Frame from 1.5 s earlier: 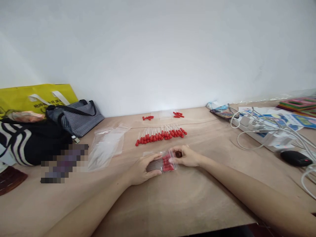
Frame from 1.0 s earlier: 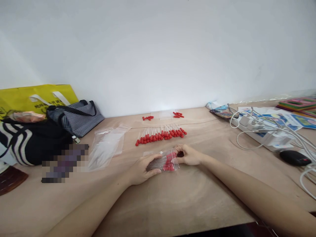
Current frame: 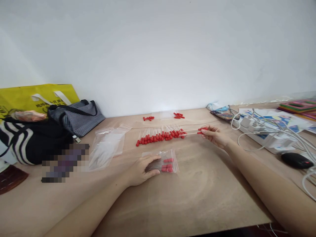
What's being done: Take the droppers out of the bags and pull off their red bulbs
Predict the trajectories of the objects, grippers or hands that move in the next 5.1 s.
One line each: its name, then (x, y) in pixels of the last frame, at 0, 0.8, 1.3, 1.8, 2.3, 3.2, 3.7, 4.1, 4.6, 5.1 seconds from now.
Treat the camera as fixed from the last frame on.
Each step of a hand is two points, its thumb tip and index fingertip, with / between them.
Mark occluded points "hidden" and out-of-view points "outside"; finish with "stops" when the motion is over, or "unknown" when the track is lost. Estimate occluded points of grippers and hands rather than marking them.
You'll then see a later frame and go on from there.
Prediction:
small bunch of red-bulb droppers: (197, 132) (187, 132) (186, 133) (185, 132) (185, 132) (185, 132) (185, 132) (185, 132) (185, 132) hidden
small bunch of red-bulb droppers: (162, 169) (162, 169) (162, 169) (162, 169) (162, 169) (165, 161) (174, 156) (183, 146) (192, 127) (184, 130)
right hand: (202, 132)/(202, 131) (189, 132)/(191, 133) (187, 134)/(189, 136) (185, 139)/(187, 139) (171, 172)/(165, 157) (174, 160)/(169, 160) (177, 160)/(172, 156) (186, 147)/(182, 145) (193, 129)/(192, 126) (183, 132)/(183, 130)

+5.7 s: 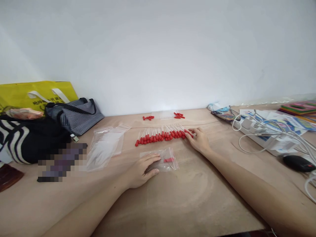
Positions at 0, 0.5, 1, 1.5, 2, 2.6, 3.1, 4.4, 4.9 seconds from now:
glass dropper with red bulb: (163, 161) (164, 162) (187, 137) (162, 155) (139, 135) (139, 137) (139, 138) hidden hidden
left hand: (158, 171)/(162, 159) (157, 167)/(162, 159) (157, 171)/(162, 160) (166, 151)/(165, 154) (146, 134)/(141, 134) (145, 133)/(140, 134) (152, 160)/(154, 156) (144, 152)/(144, 149) (143, 149)/(144, 145)
right hand: (187, 132)/(188, 131) (173, 163)/(172, 160) (192, 134)/(192, 136) (168, 170)/(166, 167) (172, 163)/(169, 160) (172, 163)/(170, 163) (187, 131)/(190, 131) (149, 135)/(154, 138) (161, 150)/(164, 147)

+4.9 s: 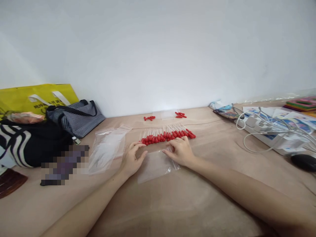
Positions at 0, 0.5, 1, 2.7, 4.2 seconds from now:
clear zip bag: (158, 166) (158, 166) (158, 166) (81, 178) (85, 178)
left hand: (145, 150)/(146, 146) (149, 140)/(149, 138) (147, 139)/(149, 138) (95, 154)/(90, 156) (141, 146)/(147, 147)
right hand: (163, 151)/(167, 148) (182, 157)/(182, 156) (182, 157)/(182, 157) (179, 169)/(174, 164) (189, 138)/(183, 141)

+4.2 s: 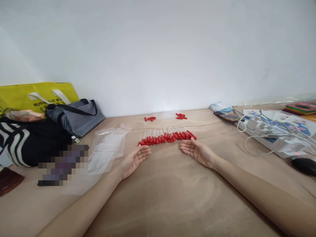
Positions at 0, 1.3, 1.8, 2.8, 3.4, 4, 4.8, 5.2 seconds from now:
red rubber bulb: (139, 144) (165, 156) (163, 154) (154, 152) (153, 153) (155, 151) (153, 149) (152, 148)
clear glass dropper tube: (142, 136) (173, 153) (170, 154) (176, 150) (170, 149) (167, 152) (160, 158) (160, 158)
left hand: (142, 146)/(148, 148) (162, 160)/(167, 156) (166, 155)/(169, 152) (156, 153)/(158, 153) (158, 154)/(155, 153) (158, 153)/(157, 152) (152, 140)/(150, 139) (150, 137)/(149, 138)
right hand: (190, 139)/(184, 142) (173, 156)/(169, 150) (171, 155)/(169, 154) (177, 152)/(175, 152) (173, 154)/(170, 156) (168, 161)/(166, 155) (177, 165)/(170, 152) (176, 164)/(171, 153)

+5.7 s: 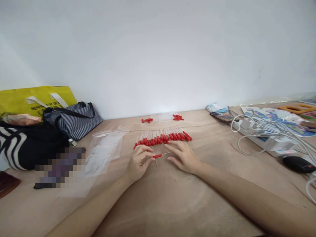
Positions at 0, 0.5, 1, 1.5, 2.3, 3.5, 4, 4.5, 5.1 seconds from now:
red rubber bulb: (157, 156) (161, 156) (160, 157) (157, 158) (158, 161) hidden (144, 152) (141, 151) (144, 151)
clear glass dropper tube: (167, 153) (169, 155) (169, 157) (164, 158) (165, 160) (159, 150) (155, 153) stops
left hand: (154, 157)/(155, 158) (157, 168)/(153, 160) (158, 163)/(156, 159) (160, 160)/(163, 155) (158, 163)/(161, 162) (145, 150)/(141, 150) (148, 156)/(145, 152) (148, 155)/(143, 150) (141, 147)/(138, 144)
right hand: (169, 158)/(165, 146) (170, 157)/(168, 157) (170, 158)/(168, 157) (164, 159)/(164, 159) (167, 162)/(167, 163) (163, 152)/(160, 152) (154, 157)/(155, 159) (161, 159)/(160, 159) (171, 162)/(166, 160)

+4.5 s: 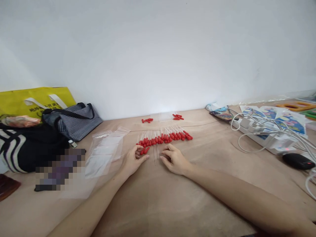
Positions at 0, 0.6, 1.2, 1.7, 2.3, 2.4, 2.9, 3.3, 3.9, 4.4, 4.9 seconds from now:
red rubber bulb: (138, 145) (137, 146) (134, 138) (162, 160) (162, 162) (162, 162) (163, 164) (162, 165) (140, 149) stops
clear glass dropper tube: (141, 137) (139, 138) (140, 128) (170, 159) (169, 161) (169, 160) (169, 163) (168, 163) (167, 148) (164, 150) (160, 153)
left hand: (149, 155)/(144, 150) (142, 147)/(139, 144) (134, 141)/(134, 140) (157, 161)/(161, 158) (164, 164)/(167, 159) (164, 164)/(167, 160) (163, 165)/(166, 165) (161, 166)/(164, 165) (142, 151)/(140, 148) (143, 152)/(142, 149) (141, 152)/(141, 152)
right hand: (162, 158)/(161, 159) (172, 162)/(167, 160) (173, 160)/(167, 155) (170, 162)/(168, 158) (170, 162)/(168, 161) (169, 162)/(167, 161) (170, 163)/(168, 163) (171, 163)/(170, 163) (175, 154)/(167, 149) (168, 152)/(162, 152) (157, 158)/(159, 157)

